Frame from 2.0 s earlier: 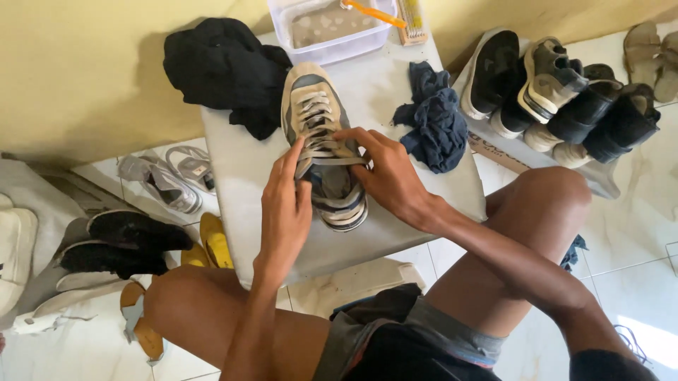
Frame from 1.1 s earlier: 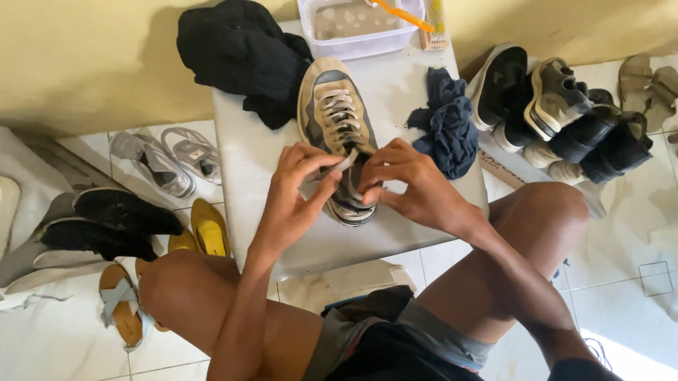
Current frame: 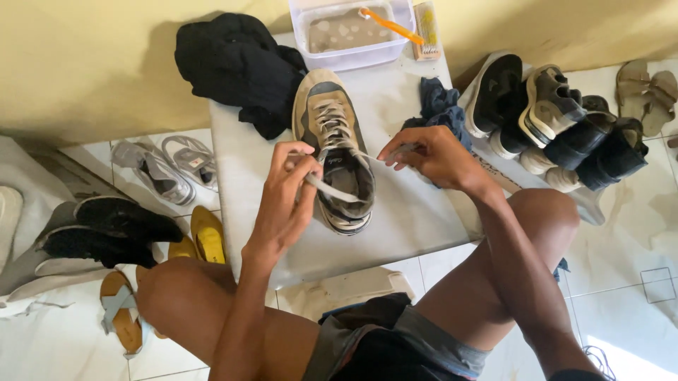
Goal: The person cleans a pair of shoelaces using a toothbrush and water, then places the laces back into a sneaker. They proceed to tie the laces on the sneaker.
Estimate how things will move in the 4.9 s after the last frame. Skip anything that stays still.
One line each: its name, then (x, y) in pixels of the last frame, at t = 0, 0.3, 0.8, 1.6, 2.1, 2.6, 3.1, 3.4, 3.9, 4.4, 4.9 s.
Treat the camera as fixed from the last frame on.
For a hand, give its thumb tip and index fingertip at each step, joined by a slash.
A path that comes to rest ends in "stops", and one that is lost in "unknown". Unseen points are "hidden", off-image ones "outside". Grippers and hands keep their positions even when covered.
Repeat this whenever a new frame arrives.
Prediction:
beige and grey sneaker: (334, 151) (334, 151) (334, 151) (334, 151) (334, 151) (334, 151) (334, 151) (334, 151) (334, 151) (341, 161) (344, 165)
left hand: (311, 174)/(321, 185) (258, 153)/(300, 163) (322, 156)/(326, 156) (310, 146)/(320, 128) (290, 154)/(301, 136) (292, 169)/(297, 135) (267, 171)/(290, 164) (283, 195)/(328, 199) (333, 166)/(331, 157) (323, 147)/(327, 154) (335, 152)/(335, 159)
right hand: (398, 156)/(385, 156) (411, 130)/(380, 127) (353, 148)/(352, 148) (358, 134)/(348, 123) (373, 138)/(363, 137) (379, 133)/(370, 146) (384, 137)/(371, 141) (393, 118)/(380, 155) (355, 160)/(352, 149) (354, 138)/(354, 143) (357, 154)/(356, 152)

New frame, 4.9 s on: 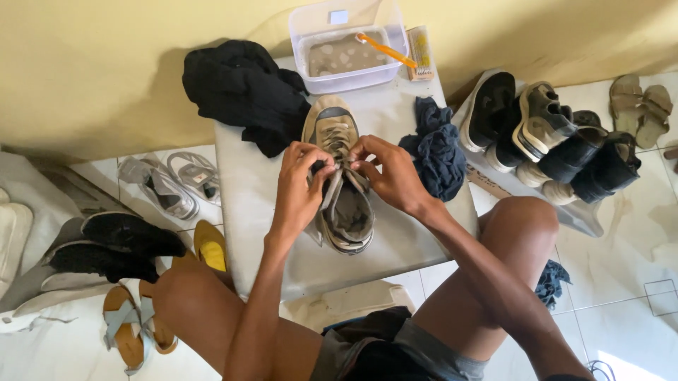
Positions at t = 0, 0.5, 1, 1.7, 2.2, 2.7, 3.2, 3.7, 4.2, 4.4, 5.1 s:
beige and grey sneaker: (339, 174) (340, 186) (340, 189) stops
off-white flat shoelace: (341, 165) (341, 179) (342, 175) (345, 173) (344, 169) (342, 166) (342, 165) (343, 166) (344, 167) (344, 169) (344, 177)
left hand: (332, 163)/(332, 170) (331, 183)/(336, 179) (312, 171)/(326, 171) (319, 177)/(330, 170) (314, 170)/(320, 172) (312, 169)/(318, 175) (325, 176)/(326, 181) (290, 185)/(298, 214) (303, 173)/(306, 149) (308, 180)/(320, 166) (332, 192)/(337, 178)
right hand: (354, 165)/(353, 163) (354, 181)/(355, 174) (363, 163)/(358, 165) (366, 173)/(362, 166) (378, 150)/(376, 147) (381, 149)/(378, 149) (366, 171)/(365, 165) (395, 184)/(385, 193) (371, 178)/(374, 197) (389, 191)/(390, 209) (369, 181)/(358, 170)

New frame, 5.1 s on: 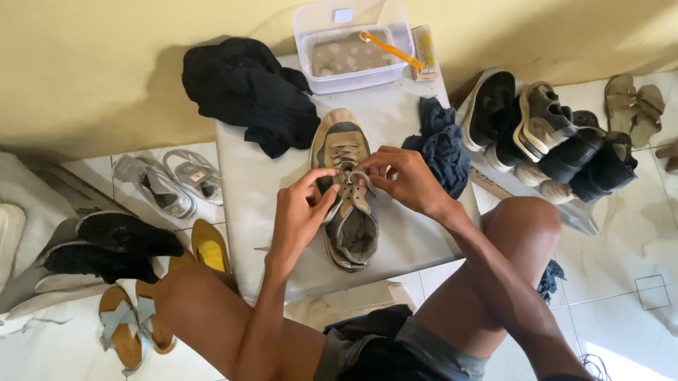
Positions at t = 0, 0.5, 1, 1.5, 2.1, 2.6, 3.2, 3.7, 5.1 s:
left hand: (334, 189)/(339, 176) (337, 165)/(337, 176) (335, 165)/(336, 169) (331, 164)/(335, 165) (323, 170)/(328, 166) (318, 171)/(327, 169) (324, 176)/(336, 166) (312, 170)/(322, 166) (341, 185)/(343, 168)
right hand: (371, 179)/(360, 167) (371, 166)/(362, 164) (369, 161)/(364, 160) (371, 158)/(368, 157) (369, 163)/(371, 159) (378, 158)/(373, 157) (370, 166)/(369, 161) (381, 160)/(380, 158) (375, 173)/(374, 167)

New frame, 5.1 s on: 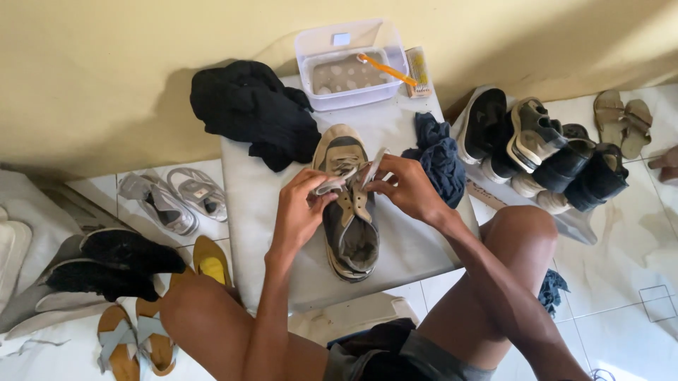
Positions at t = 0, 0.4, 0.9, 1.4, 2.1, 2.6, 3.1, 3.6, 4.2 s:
left hand: (339, 195)/(340, 179) (313, 180)/(317, 182) (309, 214)/(334, 216) (335, 189)/(332, 180) (335, 185)/(333, 177) (334, 176)/(334, 179) (328, 168)/(328, 174) (326, 171)/(328, 175) (320, 169)/(324, 171)
right hand: (371, 184)/(370, 177) (397, 147)/(393, 148) (396, 196)/(392, 209) (366, 170)/(363, 156) (378, 172)/(374, 178) (352, 182)/(356, 176) (355, 165)/(356, 164) (362, 171)/(360, 167) (360, 182)/(360, 170)

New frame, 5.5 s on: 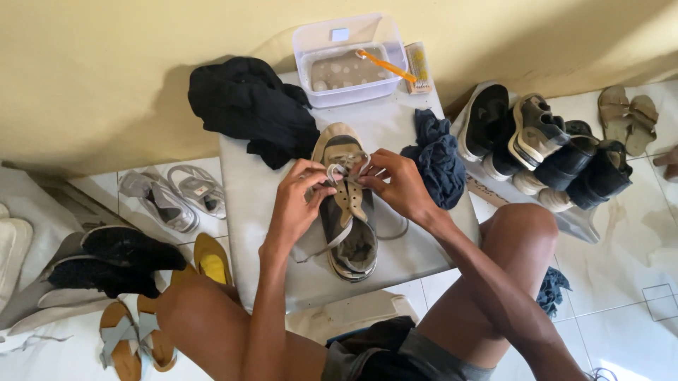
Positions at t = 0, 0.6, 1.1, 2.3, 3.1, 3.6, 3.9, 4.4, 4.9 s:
left hand: (333, 186)/(335, 182) (329, 183)/(341, 174) (316, 178)/(331, 167) (296, 166)/(304, 165) (331, 186)/(335, 184) (325, 185)/(336, 169) (316, 179)/(325, 183) (313, 180)/(334, 189) (340, 179)/(332, 172)
right hand: (360, 180)/(360, 175) (360, 182)/(359, 175) (364, 175)/(360, 166) (374, 164)/(366, 155) (359, 177)/(356, 171) (363, 176)/(357, 167) (379, 164)/(371, 167) (377, 166)/(364, 171) (353, 175)/(357, 170)

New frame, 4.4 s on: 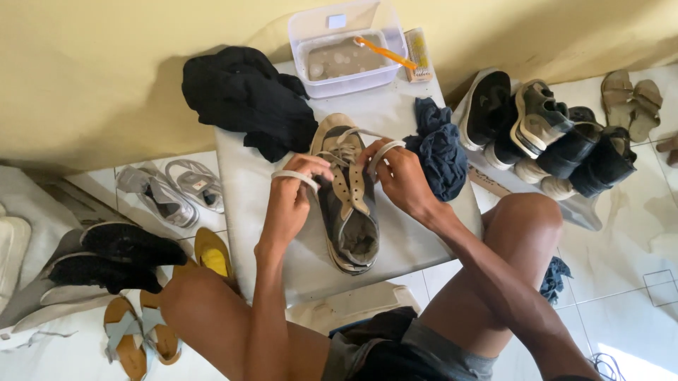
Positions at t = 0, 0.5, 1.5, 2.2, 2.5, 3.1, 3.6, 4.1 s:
left hand: (311, 173)/(333, 181) (339, 171)/(330, 164) (316, 165)/(324, 156) (316, 172)/(338, 166) (335, 162)/(326, 163) (325, 172)/(330, 166) (323, 170)/(326, 166) (303, 166)/(320, 155)
right hand: (376, 157)/(363, 163) (352, 166)/(356, 162) (362, 156)/(357, 155) (371, 158)/(359, 152) (375, 148)/(364, 146) (367, 160)/(361, 155) (371, 163)/(361, 154) (371, 156)/(364, 152)

